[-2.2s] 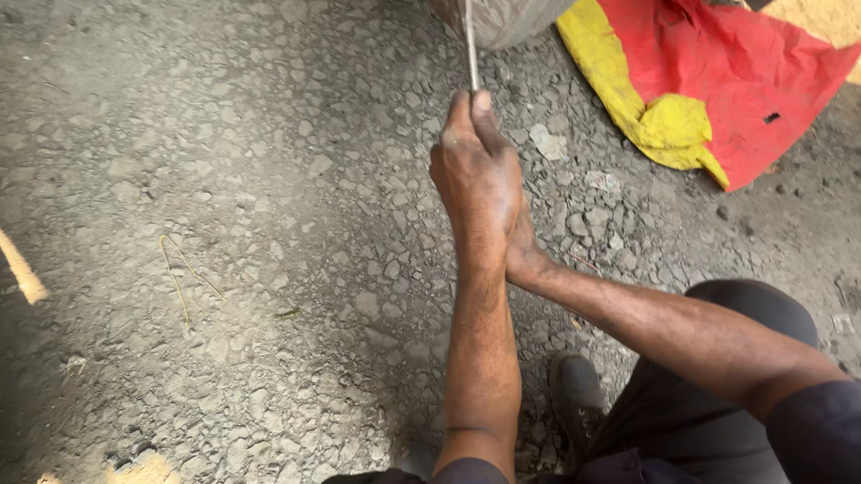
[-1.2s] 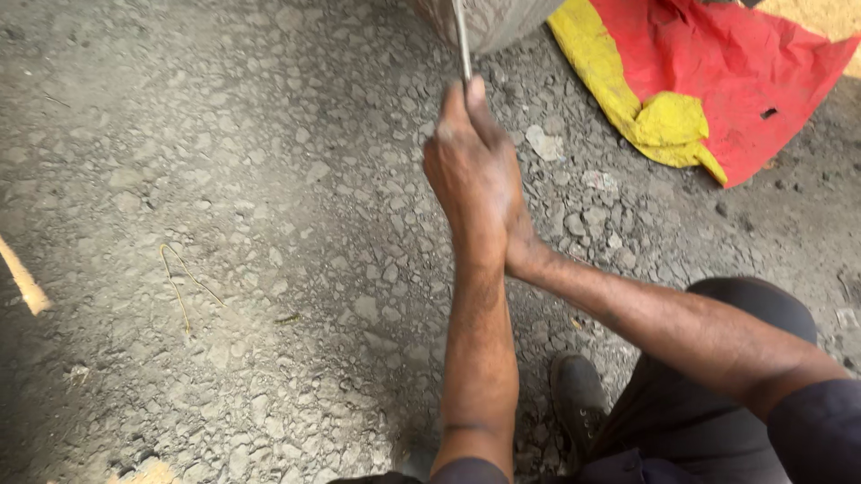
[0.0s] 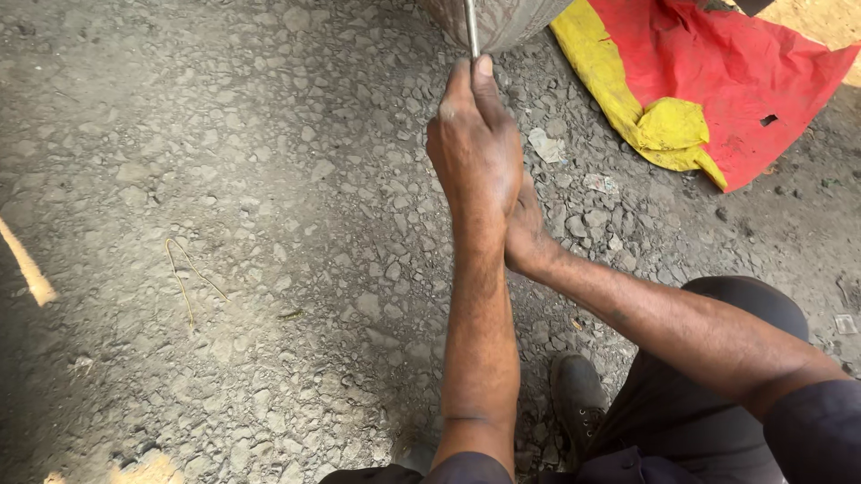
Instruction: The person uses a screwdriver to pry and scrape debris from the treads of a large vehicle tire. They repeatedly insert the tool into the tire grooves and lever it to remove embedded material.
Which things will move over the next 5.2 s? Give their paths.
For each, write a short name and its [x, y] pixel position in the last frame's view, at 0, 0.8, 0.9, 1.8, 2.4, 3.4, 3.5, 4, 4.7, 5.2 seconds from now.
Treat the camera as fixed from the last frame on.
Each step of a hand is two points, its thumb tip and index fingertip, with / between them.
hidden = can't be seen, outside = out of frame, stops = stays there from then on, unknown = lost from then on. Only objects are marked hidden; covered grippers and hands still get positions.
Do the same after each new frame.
long flathead screwdriver with green handle: [475, 48] [476, 46] [474, 60] [481, 84] [476, 72] [481, 87] [476, 74] [479, 72] stops
left hand: [478, 75]/[498, 98] [488, 75]/[494, 88] [488, 81]/[492, 86] [496, 93]/[500, 109] [486, 90]/[503, 112] [496, 97]/[506, 117] [493, 94]/[505, 120] [491, 93]/[499, 114] [499, 86]/[507, 106] [496, 89]/[506, 107]
right hand: [478, 200]/[480, 190] [494, 190]/[483, 184] [483, 201]/[481, 190] [480, 212]/[493, 181] [496, 191]/[491, 219] [494, 188]/[489, 173] [481, 187]/[483, 190] [481, 190]/[477, 169] [490, 183]/[480, 175] [483, 192]/[473, 181]

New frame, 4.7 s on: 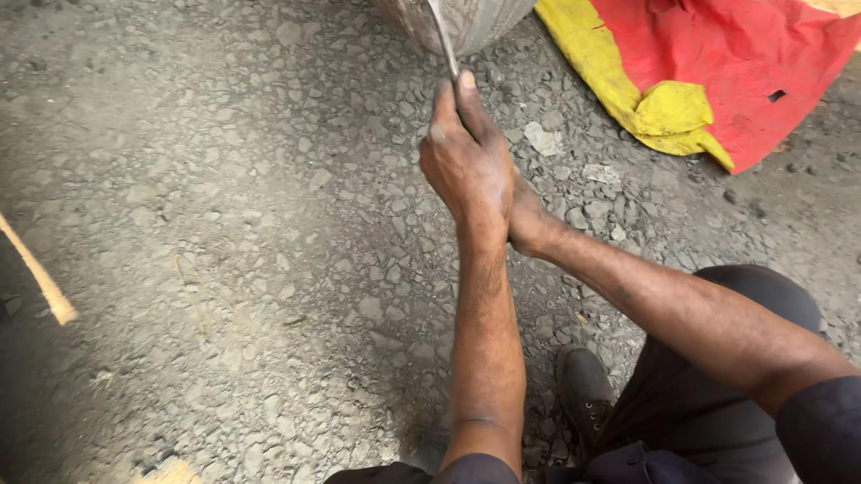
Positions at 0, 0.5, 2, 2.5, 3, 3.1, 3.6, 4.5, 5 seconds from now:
long flathead screwdriver with green handle: [453, 69] [450, 71] hidden hidden hidden [520, 87] [460, 96] [582, 46] [522, 38]

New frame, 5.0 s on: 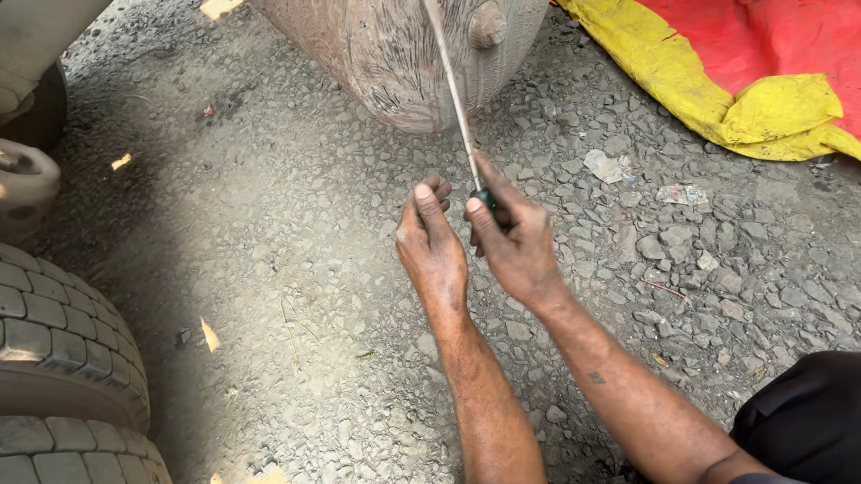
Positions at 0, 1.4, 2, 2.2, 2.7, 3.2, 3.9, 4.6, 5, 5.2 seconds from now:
long flathead screwdriver with green handle: [463, 124] [452, 142] [447, 139] [447, 149] [443, 149] [445, 148] [445, 143] [414, 155] stops
left hand: [420, 188]/[435, 181] [428, 186]/[449, 185] [423, 188]/[445, 185] [422, 187]/[445, 184] [417, 189]/[442, 184] [415, 189]/[439, 184] [448, 180]/[448, 156] [425, 190]/[430, 178] [421, 181]/[430, 170] [417, 181]/[433, 179]
right hand: [471, 209]/[478, 160] [461, 222]/[469, 177] [457, 223]/[466, 176] [460, 222]/[465, 177] [457, 228]/[462, 183] [461, 228]/[468, 182] [464, 211]/[467, 168] [436, 227]/[440, 180] stops

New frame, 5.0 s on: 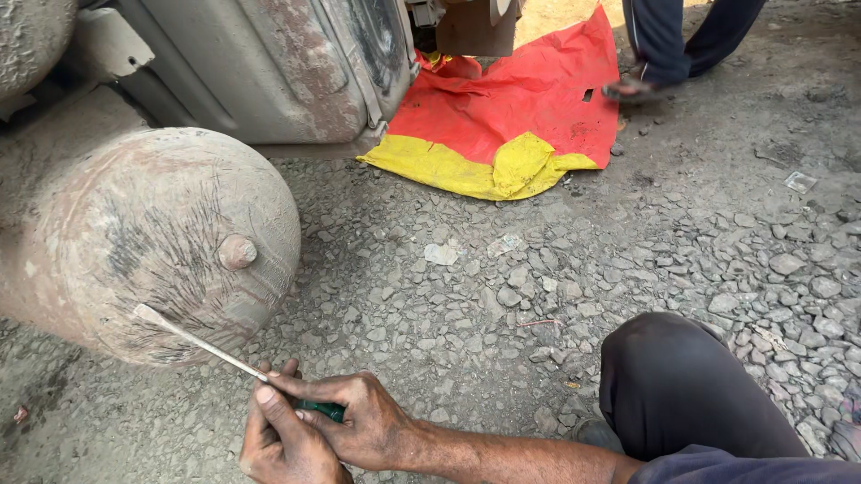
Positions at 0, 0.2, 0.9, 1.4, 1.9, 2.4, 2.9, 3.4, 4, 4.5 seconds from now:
long flathead screwdriver with green handle: [242, 366] [240, 364] [264, 360] [281, 360] [305, 343] [297, 351] [310, 335] [315, 321] [293, 345] [295, 361]
left hand: [260, 387]/[273, 366] [257, 390]/[280, 371] [281, 383]/[294, 369] [270, 394]/[282, 379] [263, 393]/[282, 377] [254, 401]/[280, 378] [258, 398]/[284, 378] [258, 397]/[284, 378] [260, 397]/[287, 378] [270, 390]/[292, 374]
right hand: [301, 420]/[274, 373] [299, 419]/[272, 374] [322, 401]/[295, 363] [331, 382]/[321, 372] [342, 375]/[341, 403] [343, 387]/[351, 412] [349, 381]/[353, 407] [349, 372]/[353, 401] [334, 393]/[345, 416] [342, 387]/[347, 420]

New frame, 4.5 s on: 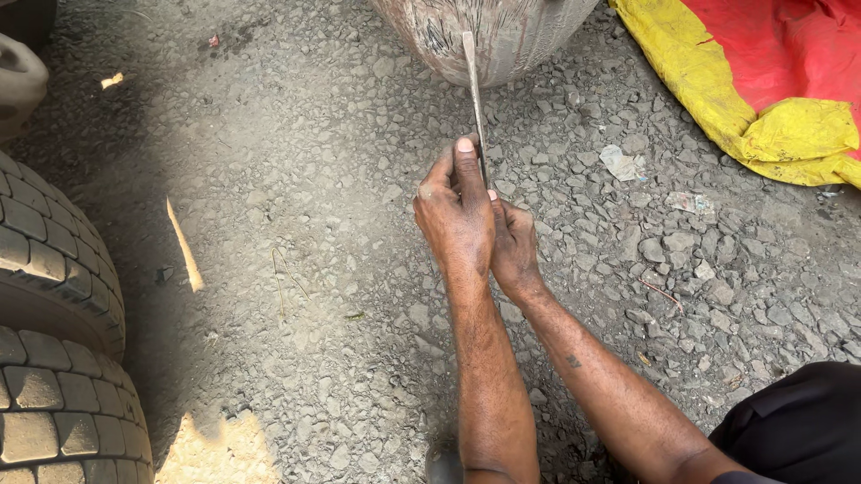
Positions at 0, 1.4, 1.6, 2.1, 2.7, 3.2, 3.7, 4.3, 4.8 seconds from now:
long flathead screwdriver with green handle: [482, 140] [483, 127] [484, 122] [480, 128] [479, 127] [476, 126] [471, 122] [458, 115] [457, 122]
left hand: [463, 144]/[475, 149] [486, 145]/[495, 173] [484, 144]/[490, 160] [487, 150]/[477, 149] [488, 151]/[477, 152] [486, 147]/[480, 152] [478, 144]/[491, 148] [462, 137]/[479, 140] [459, 145]/[476, 150]
right hand: [494, 194]/[473, 223] [497, 183]/[492, 216] [496, 186]/[486, 211] [492, 189]/[486, 215] [494, 185]/[483, 216] [494, 189]/[486, 218] [493, 192]/[486, 208] [479, 196]/[471, 194] [470, 204]/[464, 199]

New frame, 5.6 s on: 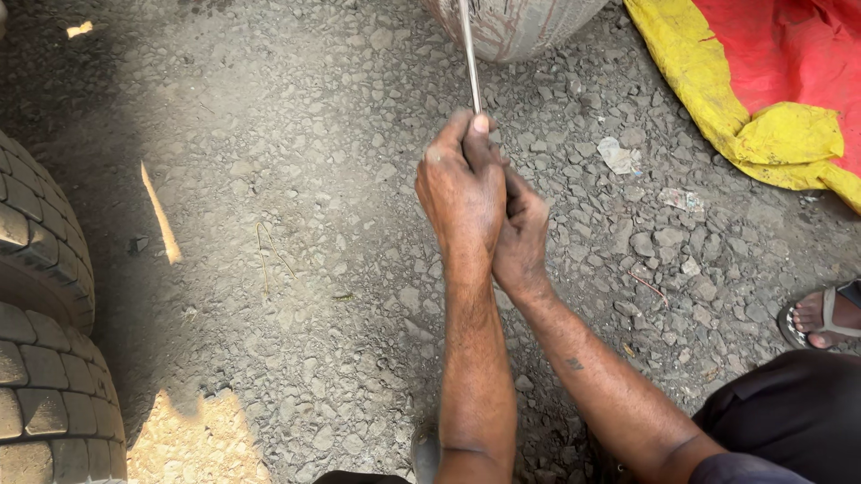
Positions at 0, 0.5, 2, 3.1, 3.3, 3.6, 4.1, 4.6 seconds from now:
long flathead screwdriver with green handle: [476, 100] [473, 88] [468, 115] [465, 106] [464, 111] [465, 112] [467, 108] [465, 116]
left hand: [476, 120]/[491, 136] [474, 113]/[490, 124] [472, 137]/[482, 148] [469, 130]/[475, 140] [468, 139]/[472, 146] [469, 141]/[474, 148] [465, 135]/[468, 136] [461, 143]/[462, 137]
right hand: [476, 192]/[471, 185] [478, 183]/[470, 181] [473, 196]/[464, 206] [458, 199]/[458, 208] [463, 197]/[458, 207] [459, 200]/[457, 208] [458, 182]/[454, 185] [458, 177]/[450, 177]

